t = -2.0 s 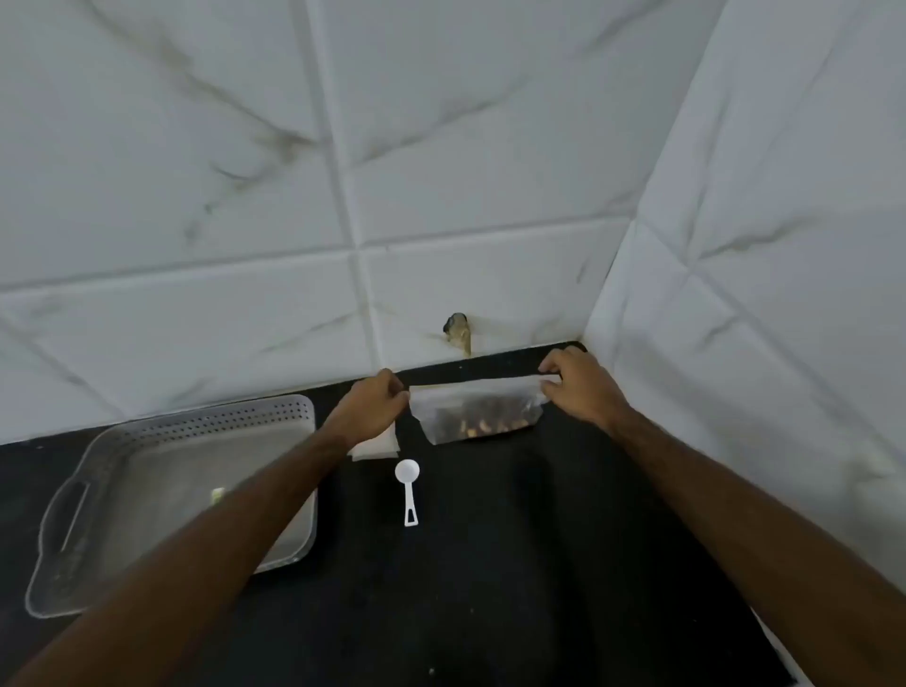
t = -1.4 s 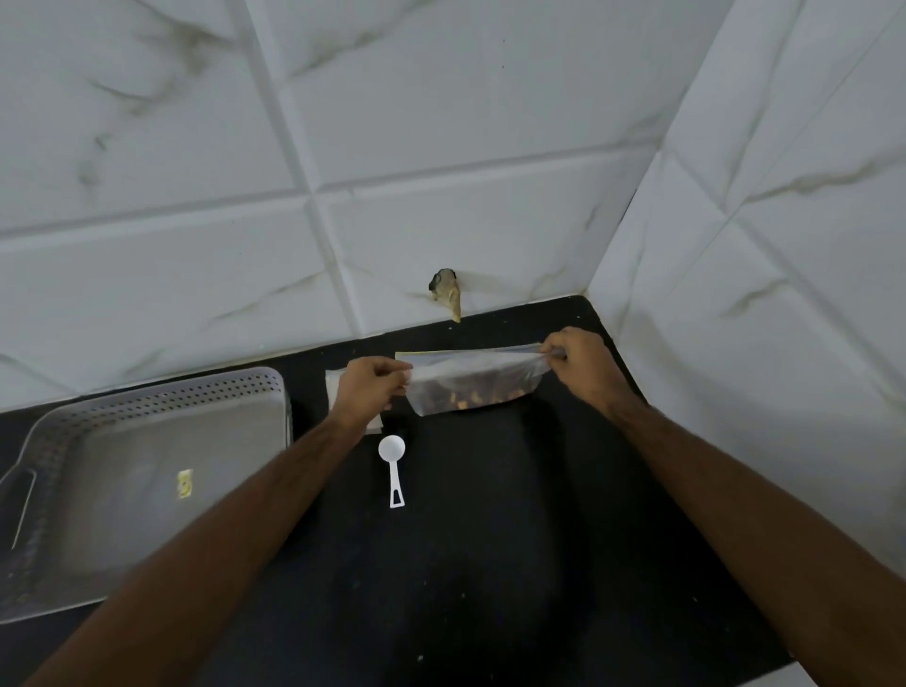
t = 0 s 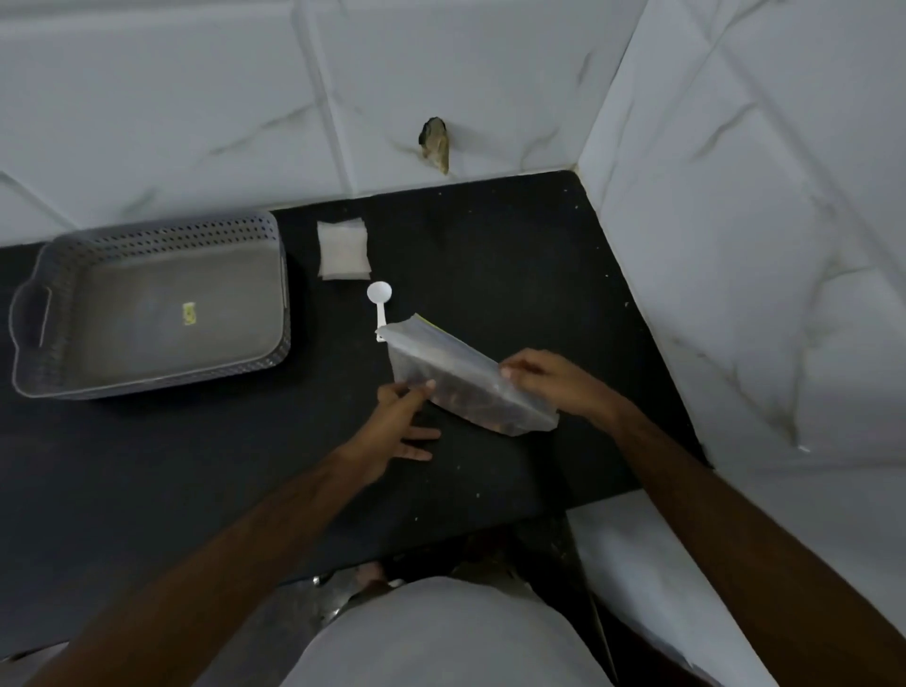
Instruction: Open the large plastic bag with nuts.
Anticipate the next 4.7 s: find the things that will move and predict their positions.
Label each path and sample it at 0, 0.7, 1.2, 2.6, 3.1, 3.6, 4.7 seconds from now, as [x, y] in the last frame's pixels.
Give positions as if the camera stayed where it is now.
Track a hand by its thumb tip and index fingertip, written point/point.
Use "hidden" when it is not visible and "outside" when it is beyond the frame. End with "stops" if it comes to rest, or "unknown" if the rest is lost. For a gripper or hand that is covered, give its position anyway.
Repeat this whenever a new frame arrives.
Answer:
large zip bag with nuts: [464, 378] [477, 375] [483, 371] [479, 332] [480, 332] [490, 334] [493, 308]
left hand: [434, 382]/[412, 384] [478, 376]/[456, 365] [461, 386]/[445, 359] [476, 269]/[478, 281] [481, 264]/[482, 285] [479, 273]/[484, 272] [430, 284]/[452, 248]
right hand: [503, 372]/[498, 372] [497, 380]/[514, 364] [511, 366]/[507, 368] [483, 284]/[477, 268] [474, 283]/[486, 271] [488, 272]/[492, 261] [539, 292]/[544, 236]

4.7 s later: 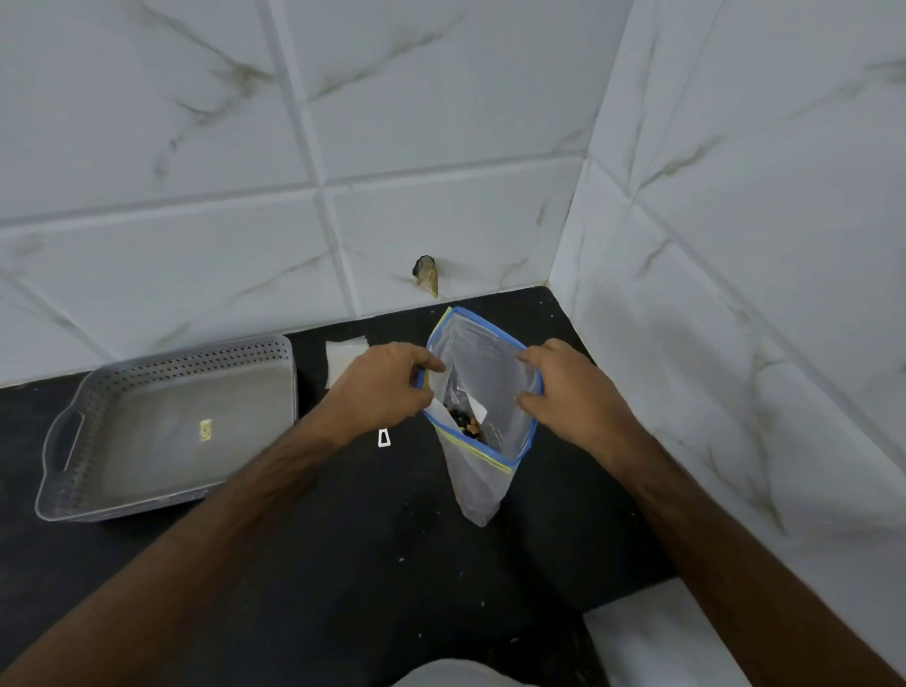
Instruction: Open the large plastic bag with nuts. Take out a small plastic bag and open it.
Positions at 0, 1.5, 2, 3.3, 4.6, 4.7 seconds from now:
large zip bag with nuts: [480, 411] [471, 412] [474, 411] [465, 412] [466, 421] [467, 426]
left hand: [424, 394]/[442, 362] [441, 315]/[441, 318] [443, 320]/[451, 328] [421, 368]/[431, 390] [454, 459]/[460, 436] [455, 458]/[468, 443]
right hand: [517, 394]/[517, 348] [448, 315]/[452, 328] [453, 325]/[445, 338] [496, 373]/[493, 377] [521, 444]/[504, 438] [508, 444]/[493, 448]

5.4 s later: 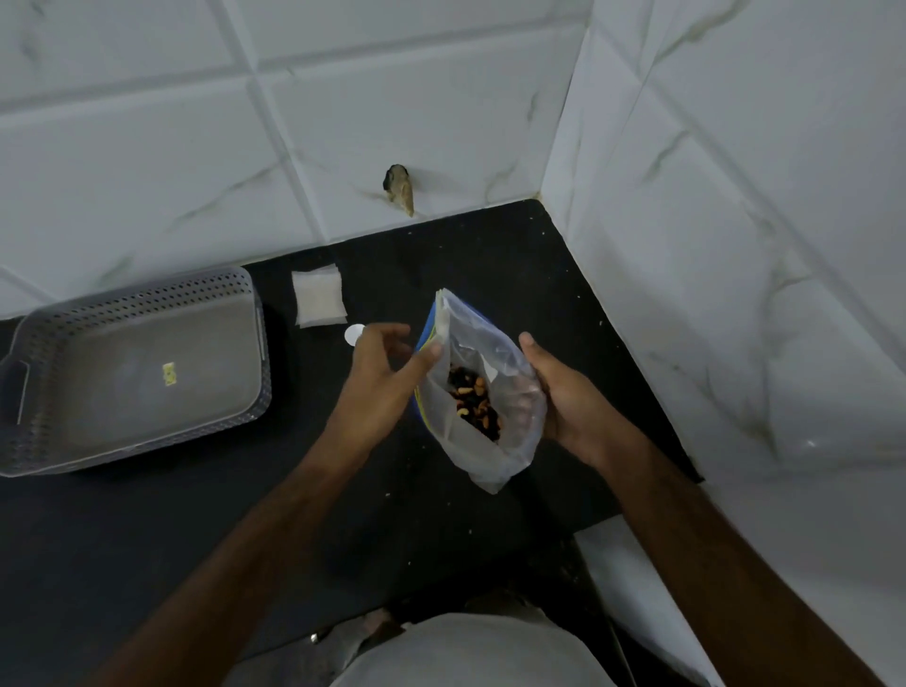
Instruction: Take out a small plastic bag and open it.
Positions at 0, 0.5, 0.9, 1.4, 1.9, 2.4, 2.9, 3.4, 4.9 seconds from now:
large zip bag with nuts: [478, 392] [482, 391] [469, 393] [464, 387] [457, 393] [469, 392] [469, 363] [469, 352] [491, 352]
left hand: [441, 354]/[423, 338] [442, 341]/[438, 345] [442, 310]/[428, 297] [434, 311]/[432, 307] [431, 319]/[443, 323] [433, 349]/[411, 378] [417, 340]/[436, 346] [419, 329]/[439, 333] [411, 399]/[419, 377]
right hand: [519, 338]/[492, 360] [502, 327]/[514, 323] [466, 325]/[468, 311] [467, 301]/[465, 319] [469, 316]/[462, 325] [478, 355]/[501, 343] [514, 334]/[502, 335] [509, 322]/[494, 322] [544, 313]/[534, 318]

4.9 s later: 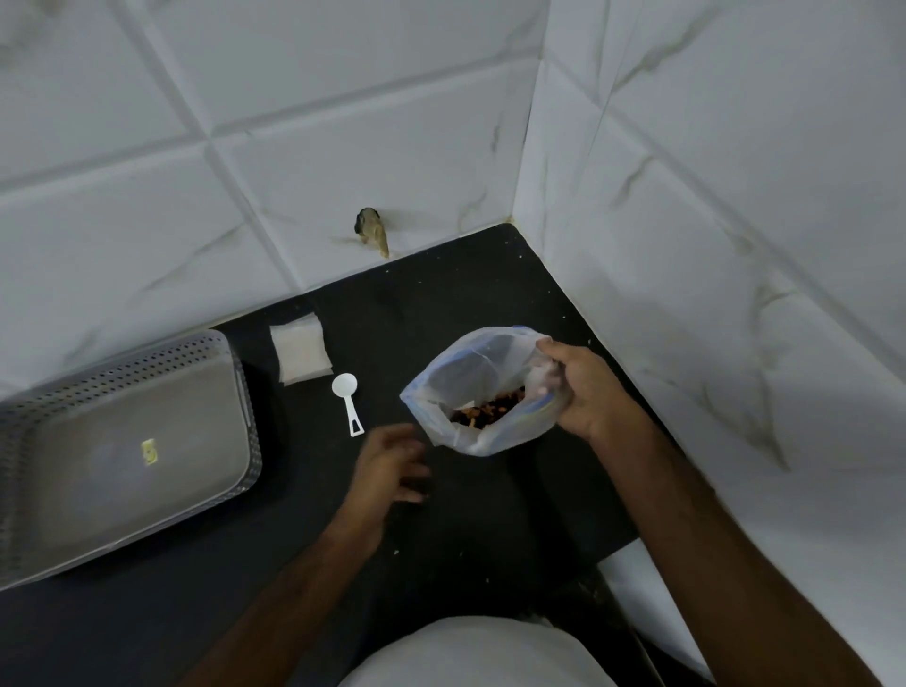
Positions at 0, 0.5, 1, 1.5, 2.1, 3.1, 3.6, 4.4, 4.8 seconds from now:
large zip bag with nuts: [486, 392] [496, 394] [482, 423] [474, 422] [463, 432] [476, 397] [471, 397] [458, 400] [472, 397]
left hand: [409, 451]/[414, 426] [464, 350]/[469, 357] [496, 371]/[475, 350] [452, 355]/[463, 376] [449, 366]/[444, 330] [424, 363]/[409, 324] [407, 370]/[414, 364] [473, 349]/[489, 304] [421, 346]/[420, 348]
right hand: [535, 347]/[525, 353] [516, 336]/[515, 355] [472, 341]/[475, 368] [477, 351]/[486, 354] [467, 351]/[451, 367] [482, 346]/[479, 369] [510, 344]/[506, 354] [488, 352]/[476, 351] [484, 363]/[488, 349]

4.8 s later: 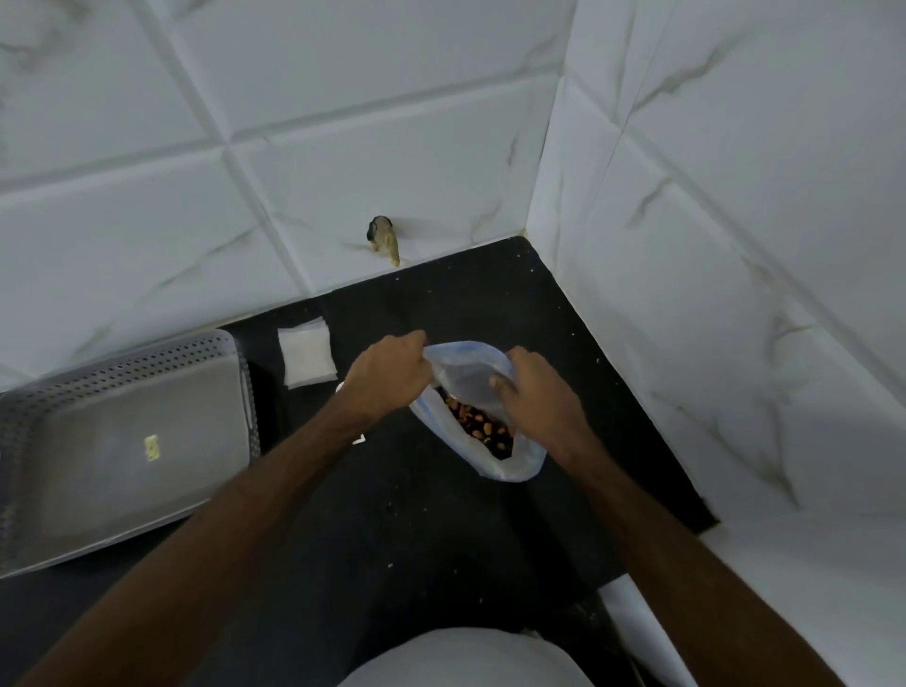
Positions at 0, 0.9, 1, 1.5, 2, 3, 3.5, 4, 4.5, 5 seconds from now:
large zip bag with nuts: [476, 412] [457, 399] [457, 395] [456, 416] [457, 397] [456, 374] [457, 380] [477, 363] stops
left hand: [426, 359]/[425, 359] [417, 348]/[404, 320] [417, 345]/[392, 323] [399, 368]/[386, 386] [389, 375]/[374, 348] [411, 371]/[399, 334] [419, 376]/[402, 355] [304, 394]/[310, 384] [307, 379]/[281, 360] [306, 376]/[283, 356]
right hand: [489, 379]/[494, 364] [506, 419]/[505, 398] [496, 394]/[502, 386] [496, 388]/[511, 392] [452, 354]/[461, 356] [500, 338]/[507, 351] [478, 350]/[498, 340] [336, 377]/[334, 370] [321, 353]/[330, 350] [308, 354]/[318, 356]

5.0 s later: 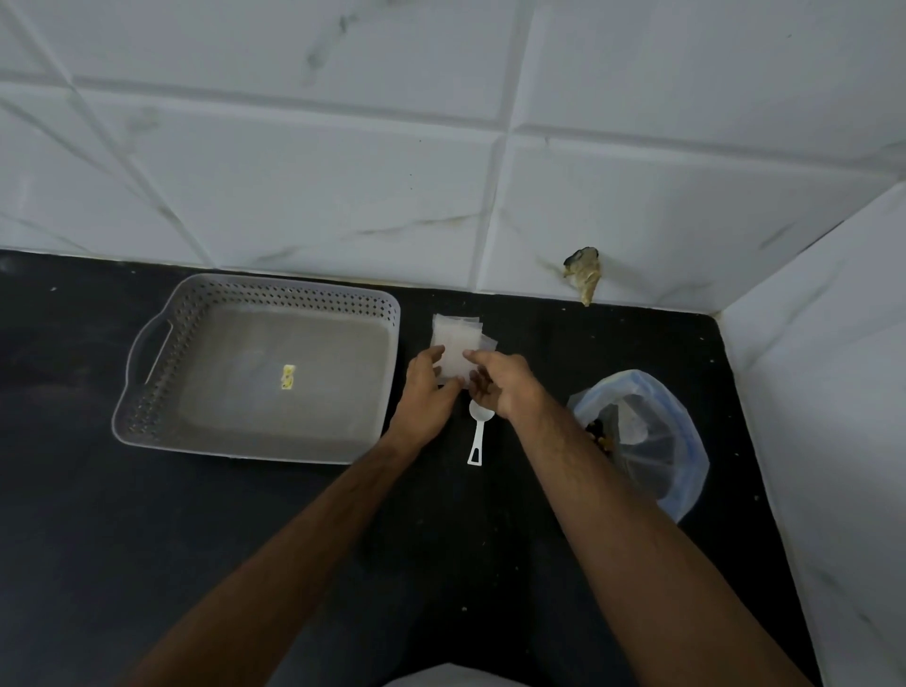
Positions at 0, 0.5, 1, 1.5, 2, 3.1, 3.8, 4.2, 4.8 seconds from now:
small clear plastic bag: [460, 351] [472, 349] [472, 385] [450, 546] [475, 510] [460, 462] [452, 467] [467, 455] [467, 469]
left hand: [457, 381]/[439, 348] [463, 378]/[453, 353] [458, 366]/[460, 359] [460, 496]/[459, 488] [479, 524]/[476, 524] [460, 479]/[455, 479] [451, 484]/[441, 500] [467, 514]/[461, 498] [438, 487]/[446, 438]
right hand: [463, 357]/[469, 361] [474, 363]/[481, 369] [478, 405]/[480, 410] [483, 522]/[480, 515] [474, 545]/[488, 551] [467, 484]/[467, 474] [483, 485]/[476, 480] [478, 479]/[486, 461] [496, 486]/[484, 475]

